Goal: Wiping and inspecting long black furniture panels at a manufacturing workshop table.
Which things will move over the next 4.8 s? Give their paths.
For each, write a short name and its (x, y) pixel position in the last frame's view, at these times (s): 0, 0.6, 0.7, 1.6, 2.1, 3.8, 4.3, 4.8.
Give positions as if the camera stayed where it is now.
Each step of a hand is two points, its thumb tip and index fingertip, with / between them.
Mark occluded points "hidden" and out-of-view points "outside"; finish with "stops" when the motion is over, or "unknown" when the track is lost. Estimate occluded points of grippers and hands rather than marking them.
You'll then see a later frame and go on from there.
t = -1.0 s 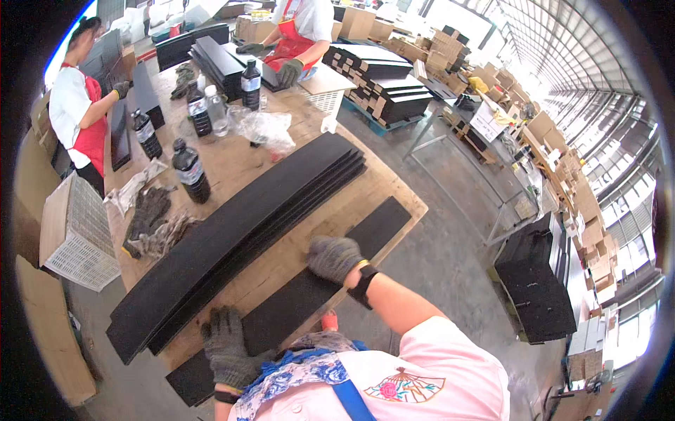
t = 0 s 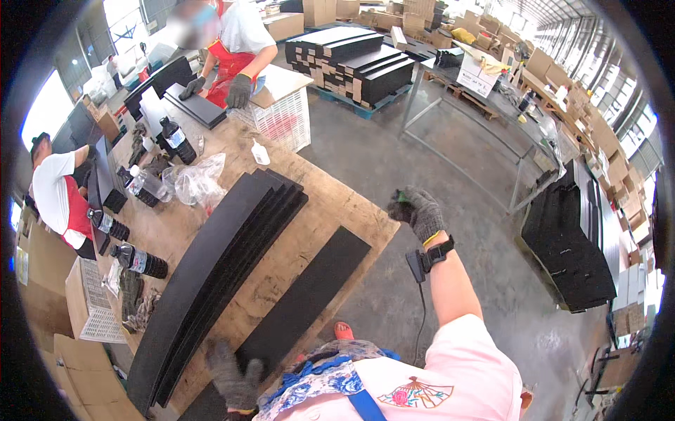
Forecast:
long black furniture panel: (292, 314) (292, 314) (292, 314) (292, 314) (292, 314) (292, 314) (292, 314) (277, 317)
left hand: (253, 362)/(221, 345) (318, 333)/(286, 293) (316, 333)/(284, 294) (319, 333)/(291, 299) (231, 371)/(223, 354) (188, 407)/(184, 395) stops
right hand: (409, 185)/(401, 186) (358, 232)/(365, 232) (380, 253)/(388, 252) (397, 250)/(398, 252) (387, 246)/(389, 242) outside/(214, 419) outside (307, 330)/(314, 324)

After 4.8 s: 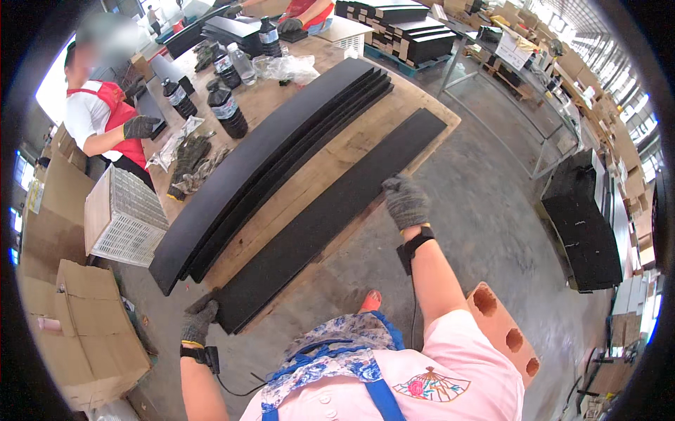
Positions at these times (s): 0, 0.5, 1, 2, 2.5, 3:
long black furniture panel: (332, 208) (334, 210) (353, 194) (285, 140) (274, 162) (281, 149)
left hand: (215, 303)/(215, 293) (330, 241)/(308, 203) (363, 218)/(331, 174) (266, 145)/(243, 116) (157, 270)/(161, 279) (151, 246)/(134, 244)
right hand: (384, 188)/(389, 186) (432, 176)/(430, 174) (474, 165)/(473, 162) (365, 71)/(363, 64) (362, 64)/(356, 60) (392, 62)/(383, 62)

